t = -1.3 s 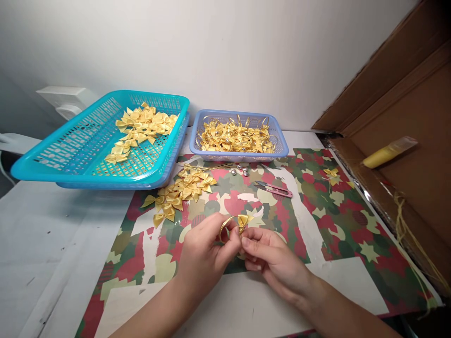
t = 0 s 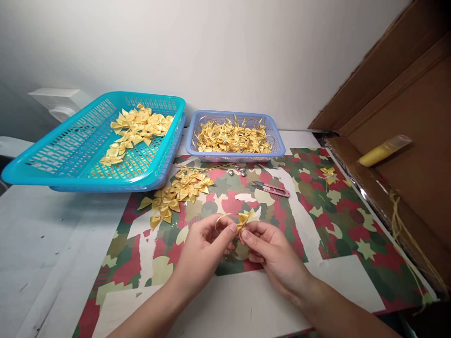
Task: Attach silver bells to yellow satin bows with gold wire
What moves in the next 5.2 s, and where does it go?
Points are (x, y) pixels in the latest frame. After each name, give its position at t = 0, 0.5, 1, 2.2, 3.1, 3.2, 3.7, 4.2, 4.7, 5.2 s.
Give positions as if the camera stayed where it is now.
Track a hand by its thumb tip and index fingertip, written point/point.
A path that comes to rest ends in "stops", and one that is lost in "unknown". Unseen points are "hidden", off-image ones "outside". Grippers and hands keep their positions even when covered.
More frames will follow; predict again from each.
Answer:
left hand: (237, 224)/(236, 236) (242, 225)/(238, 235) (240, 228)/(235, 236) (237, 236)/(236, 239) (240, 234)/(226, 247) (241, 235)/(229, 249) (237, 235)/(237, 241) stops
right hand: (243, 228)/(241, 238) (241, 230)/(240, 237) (241, 230)/(241, 240) (256, 229)/(251, 225) (239, 236)/(250, 240) (240, 240)/(253, 238) (252, 229)/(253, 237) (249, 230)/(243, 233) (244, 231)/(240, 234) (245, 230)/(244, 237)

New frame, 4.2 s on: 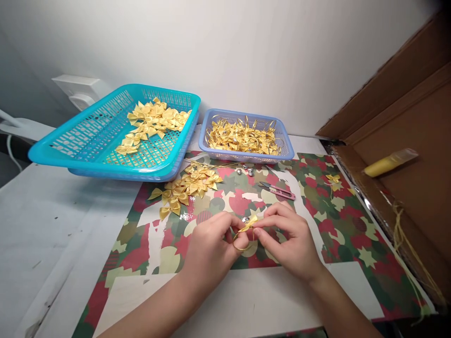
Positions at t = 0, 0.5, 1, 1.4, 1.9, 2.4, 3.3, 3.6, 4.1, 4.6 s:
left hand: (243, 232)/(242, 238) (242, 230)/(243, 237) (242, 230)/(241, 237) (237, 230)/(240, 234) (239, 228)/(240, 234) (241, 229)/(241, 236) (244, 235)/(242, 238) (250, 235)/(244, 238) (244, 231)/(242, 239) (245, 231)/(253, 221)
right hand: (257, 227)/(251, 229) (252, 228)/(248, 230) (253, 227)/(253, 234) (259, 232)/(256, 228) (252, 228)/(251, 232) (251, 224)/(248, 231) (271, 208)/(268, 216) (268, 210)/(268, 218) (262, 225)/(258, 233) (259, 219)/(257, 227)

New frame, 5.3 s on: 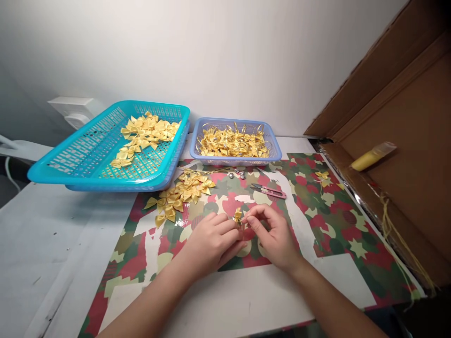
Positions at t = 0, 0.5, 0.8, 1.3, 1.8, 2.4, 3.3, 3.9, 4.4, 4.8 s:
yellow satin bow with gold wire and bell: (238, 219) (240, 223) (240, 228) (240, 243) (234, 236) (233, 235) (233, 232) (234, 235) stops
pink thread snips: (269, 192) (269, 192) (269, 192) (269, 192) (267, 191) (264, 218) (250, 221) stops
left hand: (244, 240)/(236, 245) (236, 228)/(236, 225) (239, 230)/(248, 226) (242, 225)/(246, 231) (238, 218)/(240, 223) (239, 217)/(238, 213) (233, 220)/(238, 215) (234, 221)/(239, 212) (234, 226)/(240, 213) (238, 226)/(241, 213)
right hand: (249, 216)/(247, 222) (251, 218)/(250, 226) (251, 218)/(249, 225) (246, 219)/(247, 207) (266, 192)/(269, 195) (272, 215)/(255, 226) (250, 224)/(252, 227) (252, 221)/(259, 231) (249, 222)/(255, 233) (249, 221)/(256, 232)

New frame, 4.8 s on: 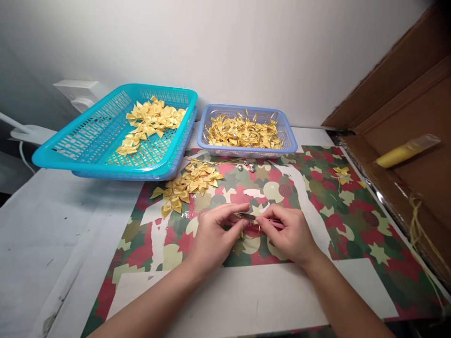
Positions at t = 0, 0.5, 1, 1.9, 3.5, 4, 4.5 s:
pink thread snips: (259, 220) (259, 220) (259, 221) (272, 197) stops
left hand: (247, 221)/(251, 207) (247, 220)/(251, 205) (247, 220)/(250, 204) (257, 229)/(250, 208) unknown
right hand: (259, 217)/(266, 229) (258, 218)/(265, 230) (259, 218)/(268, 230) (245, 214)/(242, 213) unknown

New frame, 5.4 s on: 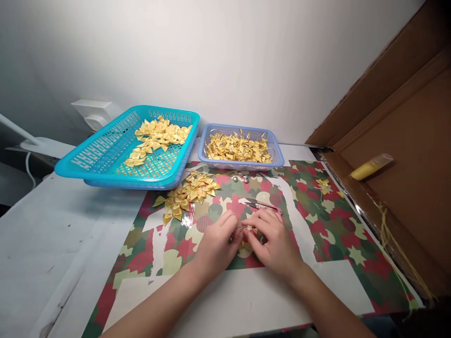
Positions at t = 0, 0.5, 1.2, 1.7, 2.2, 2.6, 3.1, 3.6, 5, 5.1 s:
yellow satin bow with gold wire and bell: (244, 236) (243, 239) (241, 235) (240, 233) (242, 230) (241, 230) (243, 247) (243, 238) (240, 226) (241, 226)
left hand: (239, 228)/(233, 239) (238, 227)/(233, 238) (241, 229)/(240, 234) (243, 231)/(242, 239) (240, 233)/(242, 238) (239, 230)/(240, 236) (247, 234)/(245, 244) (246, 232)/(250, 231) (239, 225)/(239, 230) (240, 225)/(241, 231)
right hand: (250, 228)/(242, 228) (248, 227)/(244, 235) (248, 226)/(245, 234) (249, 225)/(247, 232) (253, 224)/(249, 231) (253, 225)/(249, 232) (251, 228)/(248, 236) (254, 227)/(250, 233) (247, 224)/(245, 230) (247, 224)/(245, 226)

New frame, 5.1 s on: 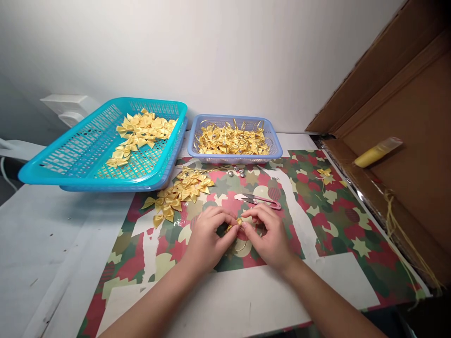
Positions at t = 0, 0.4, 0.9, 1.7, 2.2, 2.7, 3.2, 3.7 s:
right hand: (244, 222)/(241, 224) (241, 224)/(242, 229) stops

